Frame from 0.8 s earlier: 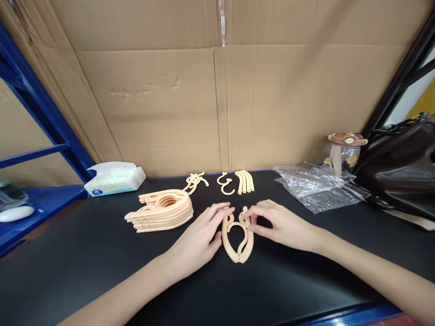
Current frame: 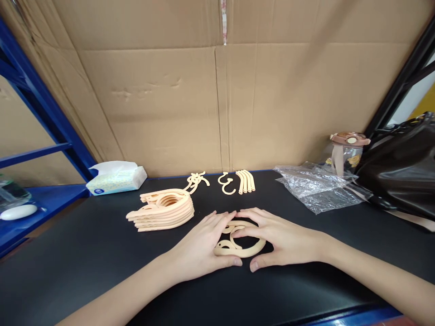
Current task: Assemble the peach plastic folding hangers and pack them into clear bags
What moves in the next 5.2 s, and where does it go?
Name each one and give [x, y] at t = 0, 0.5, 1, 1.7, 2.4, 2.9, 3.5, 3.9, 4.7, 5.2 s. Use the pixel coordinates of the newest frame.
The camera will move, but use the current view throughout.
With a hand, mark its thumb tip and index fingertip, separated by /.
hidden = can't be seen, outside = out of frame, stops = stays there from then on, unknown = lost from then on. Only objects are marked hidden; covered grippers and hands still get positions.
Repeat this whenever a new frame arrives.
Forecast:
peach folding hanger: [239, 240] [237, 240] [222, 210] [163, 193] [162, 195] [166, 194] stops
pair of short notched peach hanger pieces: [198, 180] [198, 180] [198, 180] [198, 180] [198, 180] [198, 180] [198, 180] [202, 177] [207, 176] [208, 177]
left hand: [240, 265]/[238, 214] [238, 262]/[240, 212] [215, 229]/[225, 184] [167, 197]/[170, 178] [161, 207]/[169, 183] [170, 198]/[174, 178] [212, 180]/[203, 181] [202, 180]/[197, 181] [203, 176]/[201, 176] [199, 178]/[208, 176]
right hand: [254, 273]/[231, 239] [250, 226]/[241, 218] [255, 208]/[250, 208] [253, 213]/[250, 214] [252, 214]/[248, 214] [252, 213]/[248, 214] [254, 214]/[251, 215] stops

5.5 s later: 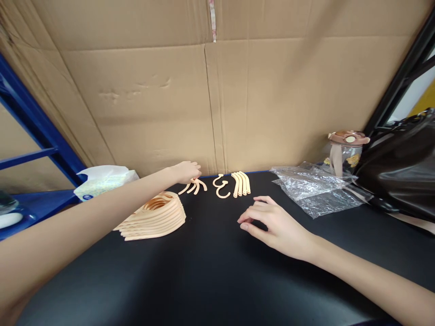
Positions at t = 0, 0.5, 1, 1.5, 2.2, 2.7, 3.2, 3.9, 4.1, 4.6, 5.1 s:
pair of short notched peach hanger pieces: [196, 184] [198, 181] [220, 211] [228, 245] [229, 242] [228, 253] [226, 253] [222, 247] [220, 244] [213, 240] [215, 237]
long curved peach hanger arm: [243, 183] [243, 183] [243, 183] [243, 183] [250, 186] [255, 191] [255, 200] [248, 214] stops
long curved peach hanger arm: [247, 182] [247, 182] [247, 182] [247, 182] [260, 186] [263, 192] [261, 200] [250, 210] [248, 212] [248, 212] [243, 213]
left hand: [192, 180]/[194, 182] [189, 179]/[191, 181] [200, 211]/[206, 213] [213, 250]/[216, 249] [217, 244]/[222, 240] [214, 253]/[233, 247] [216, 254]/[228, 246] [217, 255]/[229, 243] [219, 253]/[226, 245] [217, 249]/[223, 238] [209, 244]/[223, 237]
right hand: [244, 225]/[241, 229] [243, 224]/[241, 227] [251, 209]/[249, 214] [249, 210]/[242, 192] [255, 199]/[253, 197] [258, 200]/[261, 200] [267, 207]/[258, 200] [249, 214]/[244, 210] [247, 213]/[238, 211] [250, 214]/[238, 210] [240, 209]/[237, 207]

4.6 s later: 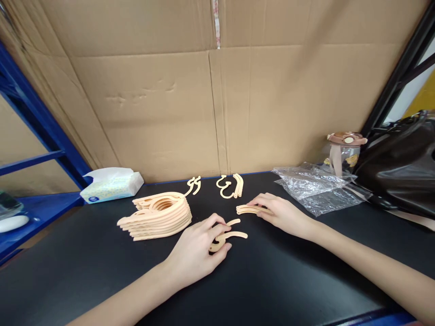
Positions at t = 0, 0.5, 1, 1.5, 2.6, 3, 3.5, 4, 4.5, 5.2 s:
pair of short notched peach hanger pieces: [226, 235] [228, 231] [225, 233] [226, 229] [225, 226] [225, 225] [226, 218] [223, 213] [218, 212] [218, 212]
long curved peach hanger arm: [256, 212] [254, 211] [251, 213] [251, 213] [251, 213] [251, 213] [251, 213] [251, 213] [266, 230] [262, 252]
long curved peach hanger arm: [258, 208] [254, 208] [246, 207] stops
peach hanger hook: [226, 190] [226, 190] [223, 193] [222, 197] [250, 237] [256, 239] [253, 249] [245, 206] [248, 207] [239, 215]
left hand: [229, 244]/[233, 234] [222, 239]/[233, 233] [220, 239]/[241, 231] [224, 236]/[237, 227] [225, 235]/[231, 225] [218, 239]/[234, 223] [221, 228]/[228, 226] [222, 234]/[226, 227] [227, 240]/[234, 229] [253, 302]/[275, 268]
right hand: [258, 211]/[246, 208] [248, 206]/[245, 205] [222, 194]/[226, 196] [228, 202]/[231, 207] [261, 241]/[268, 248] [257, 232]/[248, 238] [261, 237]/[259, 240] [255, 206]/[262, 212] [256, 207]/[264, 215] [247, 214]/[254, 221]

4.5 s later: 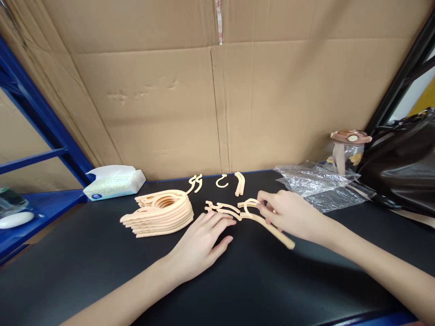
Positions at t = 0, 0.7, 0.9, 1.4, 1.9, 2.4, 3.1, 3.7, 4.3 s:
long curved peach hanger arm: [269, 228] [265, 250] [240, 244] [222, 248] [210, 236] stops
peach hanger hook: [250, 205] [241, 212] [239, 213] [243, 209] stops
left hand: [230, 237]/[237, 227] [257, 299]/[278, 266] [250, 278]/[254, 260] [232, 247]/[224, 246] [223, 234]/[222, 239] [226, 238]/[219, 247] [232, 239]/[230, 241] [230, 239]/[229, 241] [231, 239]/[228, 244]
right hand: [259, 205]/[267, 212] [250, 211]/[257, 219] [249, 213]/[256, 222] [245, 209]/[247, 217] [242, 214]/[242, 213] [242, 212]/[236, 201] [242, 215]/[237, 205] [239, 215]/[242, 207] [241, 215]/[241, 201]

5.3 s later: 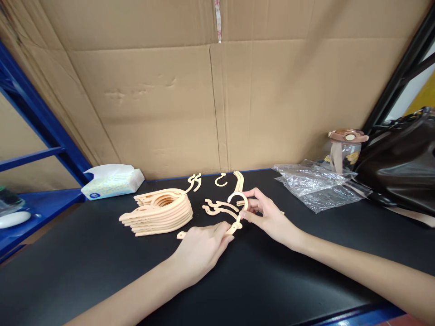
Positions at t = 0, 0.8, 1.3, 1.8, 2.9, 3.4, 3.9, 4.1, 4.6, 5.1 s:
long curved peach hanger arm: [210, 238] [208, 239] [211, 251] [207, 254] [202, 254] [200, 254] [198, 256] stops
long curved peach hanger arm: [259, 206] [259, 206] [259, 206] [255, 204] [250, 224] [249, 228] [248, 229] [247, 229] [247, 231] [247, 236]
peach hanger hook: [240, 206] [238, 209] [236, 215] [228, 209] [221, 203] [220, 205] [223, 210] [222, 210] [223, 212] [221, 209]
left hand: [229, 234]/[224, 243] [227, 237]/[229, 240] [235, 239]/[230, 245] [231, 229]/[232, 222] [228, 218]/[230, 222] [228, 219]/[228, 223] [227, 223]/[230, 226] [228, 225]/[231, 226] [227, 226]/[230, 229] [227, 227]/[226, 233]
right hand: [239, 212]/[242, 202] [237, 218]/[240, 204] [236, 224]/[234, 207] [254, 202]/[252, 204] [237, 230]/[250, 233] [237, 233]/[249, 235] [235, 234]/[248, 238] [236, 235]/[244, 239] [234, 237]/[240, 237] [235, 240]/[243, 241]

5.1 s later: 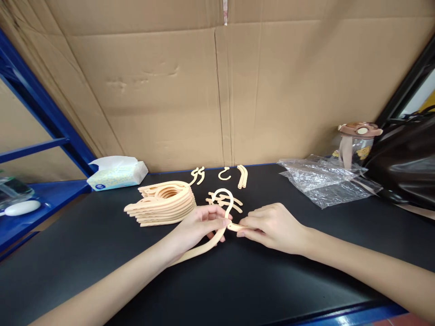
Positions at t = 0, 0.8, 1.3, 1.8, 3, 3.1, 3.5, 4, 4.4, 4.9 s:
long curved peach hanger arm: [202, 248] [203, 246] [203, 248] [204, 246] [204, 246] [204, 245] [203, 243] [203, 238] [201, 238] [202, 230]
long curved peach hanger arm: [252, 229] [253, 231] [253, 233] [254, 226] [254, 230] [253, 233] [253, 232] [254, 232] [254, 230] [249, 209]
peach hanger hook: [226, 201] [231, 200] [232, 203] [230, 200] [232, 206] [232, 206] [229, 204] [233, 205] [237, 206] [239, 207]
left hand: [232, 219]/[231, 225] [234, 221]/[236, 225] [233, 225]/[234, 230] [232, 221]/[233, 226] [235, 229]/[234, 231] [235, 229]/[232, 232] [233, 226]/[231, 232] [235, 229]/[233, 236] [233, 226]/[231, 241] [234, 227]/[224, 233]
right hand: [240, 232]/[248, 233] [240, 234]/[248, 235] [240, 238]/[247, 233] [242, 231]/[249, 227] [241, 236]/[246, 231] [240, 237]/[247, 232] [240, 236]/[249, 233] [240, 236]/[250, 231] [240, 234]/[251, 232] [243, 220]/[246, 215]

